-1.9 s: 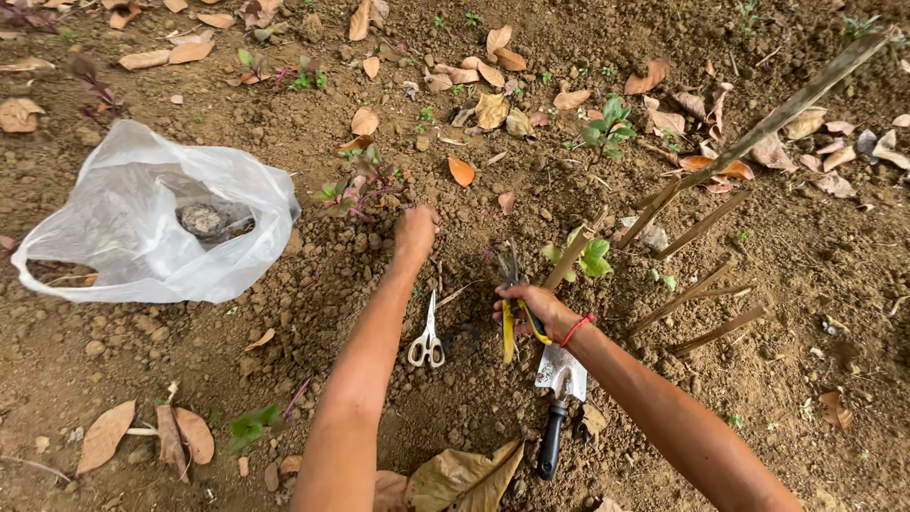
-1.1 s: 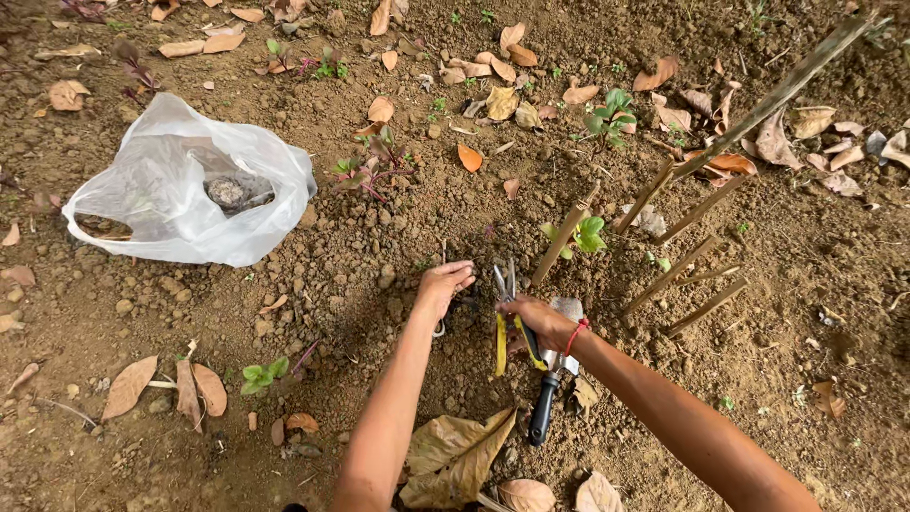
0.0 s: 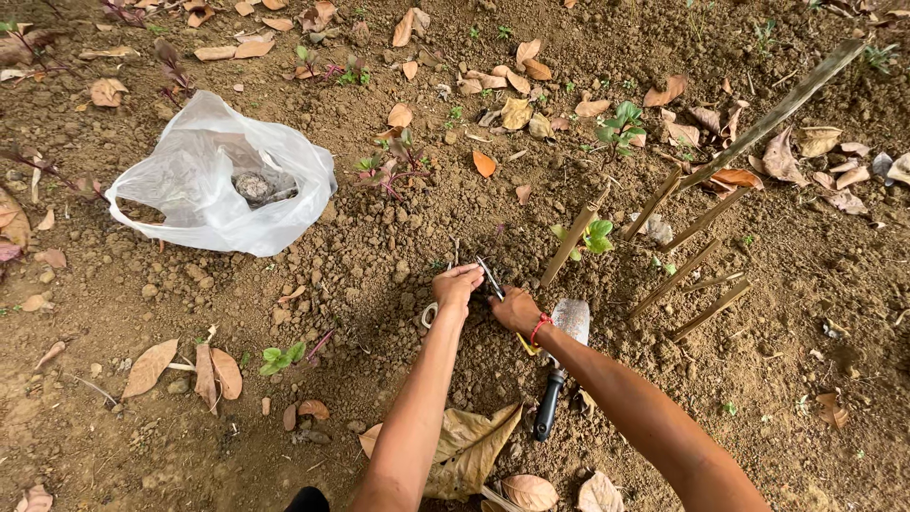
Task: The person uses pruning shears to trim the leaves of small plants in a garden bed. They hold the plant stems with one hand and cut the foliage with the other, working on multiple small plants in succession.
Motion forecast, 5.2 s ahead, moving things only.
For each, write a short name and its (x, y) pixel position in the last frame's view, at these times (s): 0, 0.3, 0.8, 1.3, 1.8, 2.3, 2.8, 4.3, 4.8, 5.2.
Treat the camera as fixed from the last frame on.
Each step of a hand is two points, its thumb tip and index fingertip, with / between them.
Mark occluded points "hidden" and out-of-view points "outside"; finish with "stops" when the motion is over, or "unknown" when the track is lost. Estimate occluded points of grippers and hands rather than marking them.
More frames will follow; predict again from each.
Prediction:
yellow-handled pruning shears: (499, 293) (506, 294) (502, 294) (502, 295) (497, 293) (497, 295) (511, 299) (591, 313) stops
left hand: (480, 272)/(477, 266) (476, 273)/(475, 267) (476, 273)/(475, 266) (474, 273)/(471, 269) (470, 273)/(467, 268) (466, 276)/(463, 273) (457, 269)/(456, 261) (568, 279)/(570, 265) (571, 261)/(586, 264) (560, 263)/(586, 262)
right hand: (490, 298)/(503, 290) (495, 300)/(514, 291) (494, 299)/(506, 294) (496, 299)/(511, 294) (490, 299)/(506, 294) (502, 290)/(503, 302) (509, 303)/(494, 300) (582, 326)/(583, 321) (589, 321)/(594, 317) (587, 332)/(594, 330)

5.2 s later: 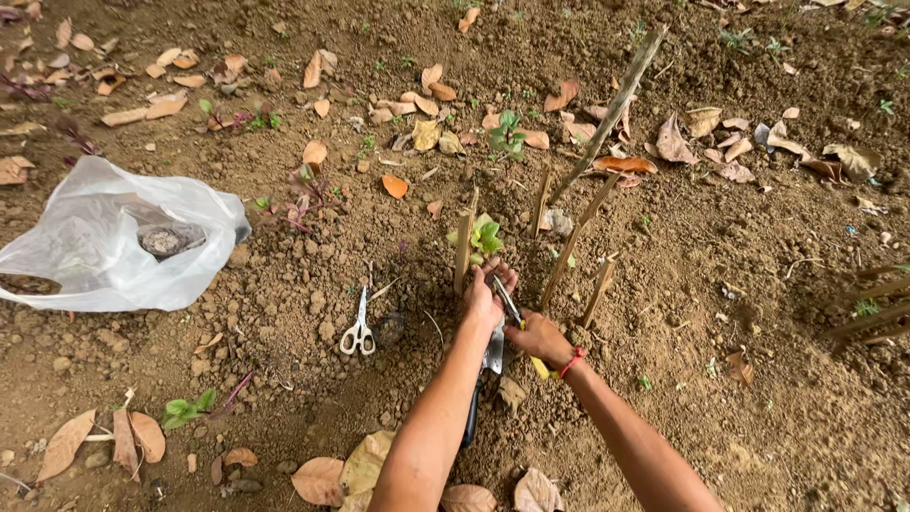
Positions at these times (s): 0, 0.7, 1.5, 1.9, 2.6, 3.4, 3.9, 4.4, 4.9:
right hand: (508, 330)/(518, 327) (508, 327)/(523, 312) (517, 334)/(527, 311) (515, 327)/(525, 315) (511, 331)/(517, 344) (510, 324)/(523, 313) (508, 332)/(516, 342) (511, 324)/(517, 329) (513, 329)/(525, 315)

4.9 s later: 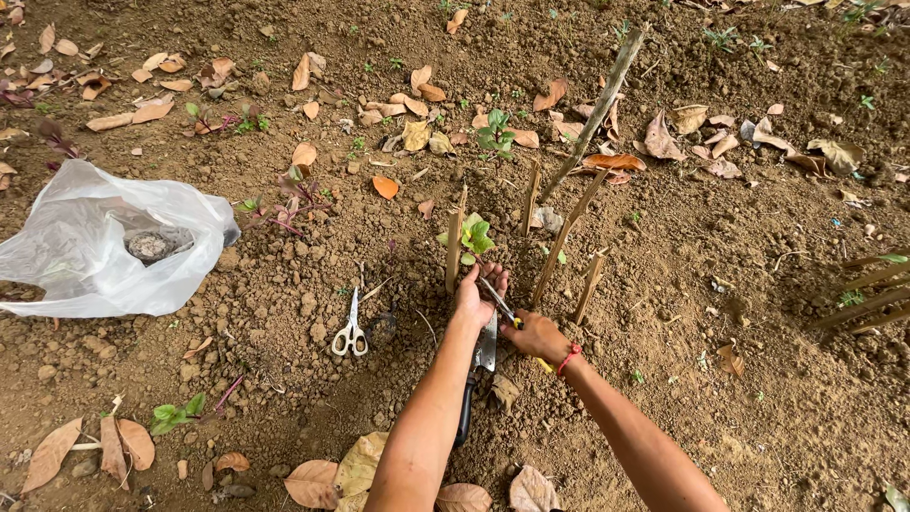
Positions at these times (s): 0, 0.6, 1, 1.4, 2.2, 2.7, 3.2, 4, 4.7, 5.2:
yellow-handled pruning shears: (510, 316) (511, 316) (510, 317) (509, 314) (508, 315) (511, 316) (510, 315) (512, 315) (516, 316) (526, 298)
right hand: (504, 328)/(517, 315) (504, 325)/(511, 324) (503, 327)/(518, 320) (510, 319)/(518, 309) (505, 321)/(518, 312) (508, 321)/(519, 306) (509, 317)/(519, 316) (514, 322)/(524, 306) (510, 326)/(522, 316) (512, 308)/(535, 297)

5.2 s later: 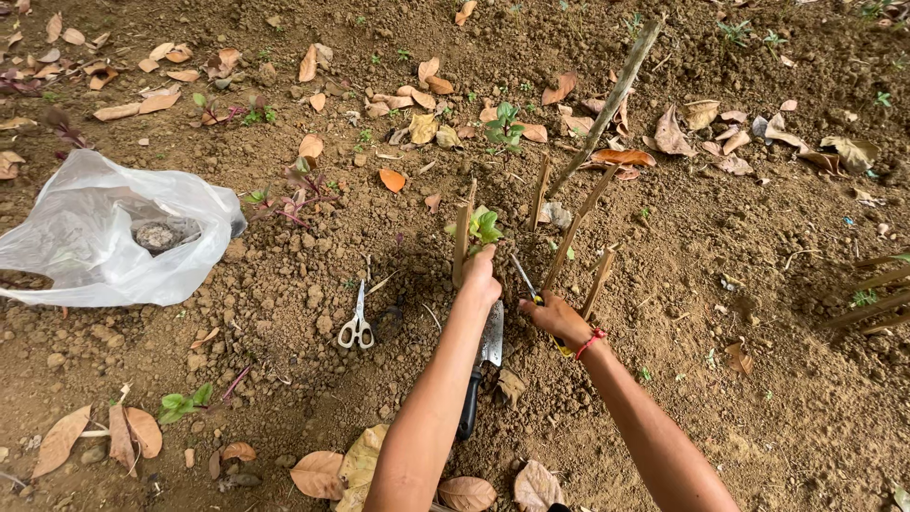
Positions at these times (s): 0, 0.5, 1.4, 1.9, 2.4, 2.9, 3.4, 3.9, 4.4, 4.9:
yellow-handled pruning shears: (533, 293) (507, 322) (514, 322) (520, 313) (531, 307) (533, 311) (524, 318) stops
left hand: (492, 246)/(497, 243) (478, 297)/(474, 280) (476, 271)/(476, 272) (489, 268)/(477, 267) (501, 265)/(494, 272) (496, 267)/(499, 277) (473, 260)/(474, 275) (485, 248)/(495, 257) (472, 253)/(487, 266) (472, 252)/(495, 263)
right hand: (519, 302)/(542, 291) (497, 321)/(500, 337) (509, 336)/(518, 308) (525, 327)/(528, 306) (544, 326)/(542, 311) (538, 325)/(540, 306) (522, 333)/(523, 322) (522, 317)/(523, 317) (521, 327)/(530, 309) (518, 320)/(533, 308)

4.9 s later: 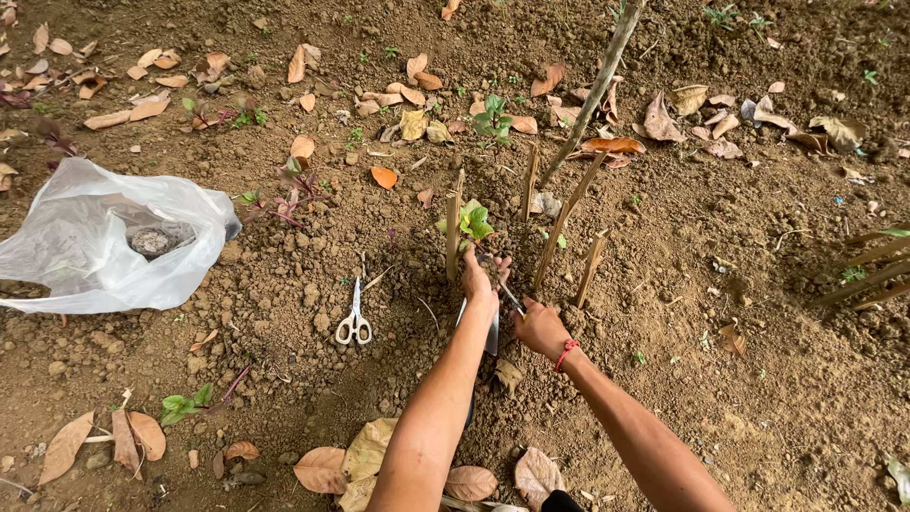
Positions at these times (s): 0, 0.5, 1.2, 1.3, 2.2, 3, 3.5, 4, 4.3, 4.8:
left hand: (466, 246)/(489, 256) (474, 252)/(492, 258) (475, 256)/(489, 260) (475, 255)/(489, 260) (468, 256)/(484, 257) (478, 244)/(497, 250) (476, 247)/(493, 256) (490, 241)/(501, 246) (487, 219)/(507, 233) (497, 228)/(508, 244)
right hand: (514, 311)/(528, 298) (516, 310)/(529, 296) (509, 314)/(520, 318) (510, 311)/(520, 310) (502, 315)/(510, 317) (510, 317)/(524, 301) (505, 319)/(521, 311) (517, 306)/(521, 302) (509, 299)/(503, 313) (522, 308)/(526, 295)

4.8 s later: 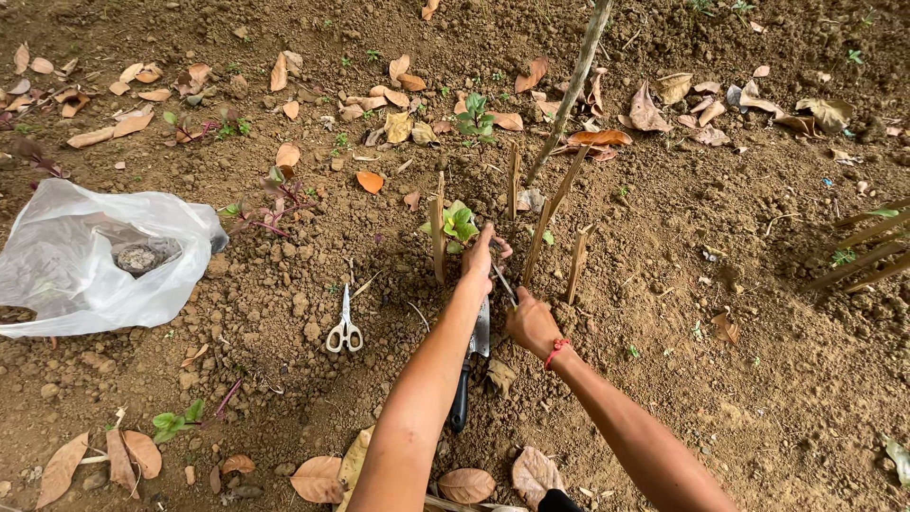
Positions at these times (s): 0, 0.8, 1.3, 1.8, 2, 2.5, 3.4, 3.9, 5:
yellow-handled pruning shears: (513, 296) (544, 312) (550, 317) (547, 300) (540, 323) (510, 328) (509, 301) (505, 298) (518, 292)
left hand: (488, 226)/(500, 242) (509, 245)/(511, 256) (500, 239)/(500, 249) (504, 213)/(515, 232) (477, 217)/(497, 235) (471, 228)/(485, 236) (472, 223)/(496, 232) (472, 213)/(499, 222) (482, 214)/(505, 229)
right hand: (516, 306)/(520, 293) (537, 307)/(527, 311) (542, 312)/(536, 315) (538, 293)/(537, 297) (525, 318)/(525, 330) (497, 326)/(496, 338) (503, 314)/(503, 307) (498, 315)/(506, 308) (511, 306)/(514, 296)

